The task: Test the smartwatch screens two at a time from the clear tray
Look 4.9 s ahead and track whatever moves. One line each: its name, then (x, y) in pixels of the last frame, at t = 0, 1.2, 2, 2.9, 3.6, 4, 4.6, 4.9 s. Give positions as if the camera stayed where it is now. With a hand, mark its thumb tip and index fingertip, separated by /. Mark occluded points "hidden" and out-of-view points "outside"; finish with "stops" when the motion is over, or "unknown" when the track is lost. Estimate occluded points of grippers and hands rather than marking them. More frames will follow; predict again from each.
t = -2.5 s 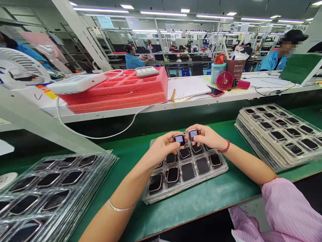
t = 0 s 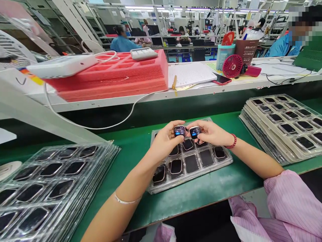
square smartwatch body: (180, 132) (180, 133) (180, 136) (177, 130) (177, 130) (177, 130) (178, 131) (173, 128)
left hand: (188, 136)/(185, 124) (185, 132)/(186, 129) (184, 134)/(187, 131) (185, 136)/(183, 124) (185, 136)/(183, 122) (183, 137)/(185, 121) (183, 138)/(184, 118) (180, 136)/(175, 112)
right hand: (196, 139)/(186, 130) (194, 131)/(189, 129) (194, 134)/(189, 132) (198, 139)/(186, 126) stops

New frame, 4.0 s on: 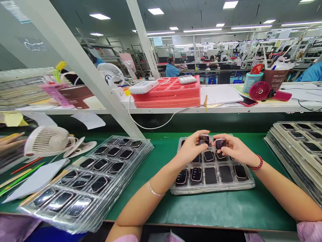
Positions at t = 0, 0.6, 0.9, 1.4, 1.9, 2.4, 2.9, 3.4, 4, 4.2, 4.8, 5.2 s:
square smartwatch body: (204, 140) (204, 140) (201, 137) (151, 86) (208, 135) (204, 136) stops
square smartwatch body: (220, 144) (221, 144) (220, 144) (222, 142) (225, 137) (221, 139) stops
left hand: (209, 147)/(211, 133) (209, 147)/(210, 131) (206, 145)/(204, 124) (158, 91)/(148, 75) (214, 142)/(213, 128) (208, 143)/(208, 129) (211, 143)/(209, 130) (211, 144)/(210, 131) (212, 143)/(210, 132) (213, 143)/(210, 133) (211, 143)/(210, 132) (210, 144)/(210, 131)
right hand: (220, 150)/(212, 139) (219, 148)/(212, 139) (219, 150)/(212, 139) (222, 148)/(213, 138) (224, 143)/(217, 131) (222, 146)/(214, 132) (222, 146)/(214, 132) (224, 146)/(215, 132) (224, 146)/(215, 132) (222, 145)/(214, 132) stops

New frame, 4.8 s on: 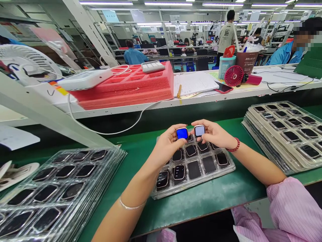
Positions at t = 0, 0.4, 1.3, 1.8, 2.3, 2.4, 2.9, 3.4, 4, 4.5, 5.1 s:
left hand: (188, 139)/(187, 127) (188, 140)/(187, 126) (186, 142)/(187, 127) (188, 142)/(187, 127) (188, 142)/(187, 126) (187, 142)/(187, 127) (191, 134)/(188, 135) (187, 132)/(189, 129) (190, 144)/(189, 131) (183, 130)/(187, 130) (187, 137)/(187, 126)
right hand: (202, 139)/(191, 126) (200, 138)/(192, 126) (202, 137)/(191, 125) (203, 139)/(191, 125) (203, 139)/(191, 125) (202, 138)/(191, 125) (197, 134)/(191, 130) (196, 136)/(196, 135) (196, 140)/(193, 133) (196, 135)/(196, 135) (201, 138)/(192, 127)

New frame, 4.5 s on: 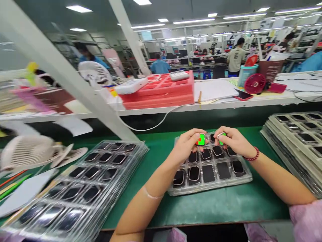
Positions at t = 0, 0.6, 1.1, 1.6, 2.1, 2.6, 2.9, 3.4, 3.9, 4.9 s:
square smartwatch body: (200, 140) (202, 136) (202, 139) (202, 138) (201, 138) (201, 136) (202, 136) (194, 126) (200, 131) (203, 137)
square smartwatch body: (222, 138) (219, 135) (220, 139) (219, 138) (217, 138) (216, 137) (216, 137) (222, 124) (219, 132) (219, 136)
left hand: (204, 133)/(207, 133) (207, 140)/(207, 129) (209, 141)/(208, 135) (208, 145)/(208, 133) (209, 141)/(207, 134) (206, 144)/(206, 132) (206, 144)/(207, 132) (190, 120)/(202, 127) (204, 133)/(203, 126) (207, 140)/(207, 131)
right hand: (216, 138)/(215, 139) (219, 142)/(211, 131) (219, 143)/(213, 139) (218, 144)/(211, 135) (217, 145)/(209, 134) (220, 144)/(209, 132) (219, 144)/(208, 132) (225, 119)/(213, 127) (219, 136)/(214, 127) (216, 143)/(212, 134)

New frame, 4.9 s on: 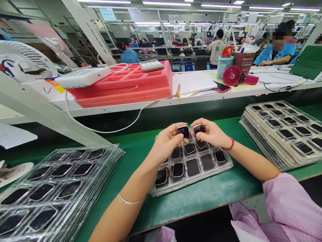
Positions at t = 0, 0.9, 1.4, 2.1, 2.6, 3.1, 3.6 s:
square smartwatch body: (183, 132) (184, 133) (182, 135) (183, 133) (179, 184) (146, 199) (181, 134)
square smartwatch body: (199, 129) (200, 130) (199, 133) (199, 131) (198, 127) (190, 167) (207, 211)
left hand: (187, 135)/(187, 125) (187, 139)/(188, 126) (188, 134)/(188, 129) (187, 138)/(187, 125) (160, 212)/(197, 164) (136, 204)/(164, 151) (188, 138)/(186, 124)
right hand: (196, 137)/(192, 128) (197, 136)/(193, 129) (196, 136)/(191, 130) (197, 138)/(192, 130) (201, 121)/(192, 118) (197, 165)/(181, 158) unknown

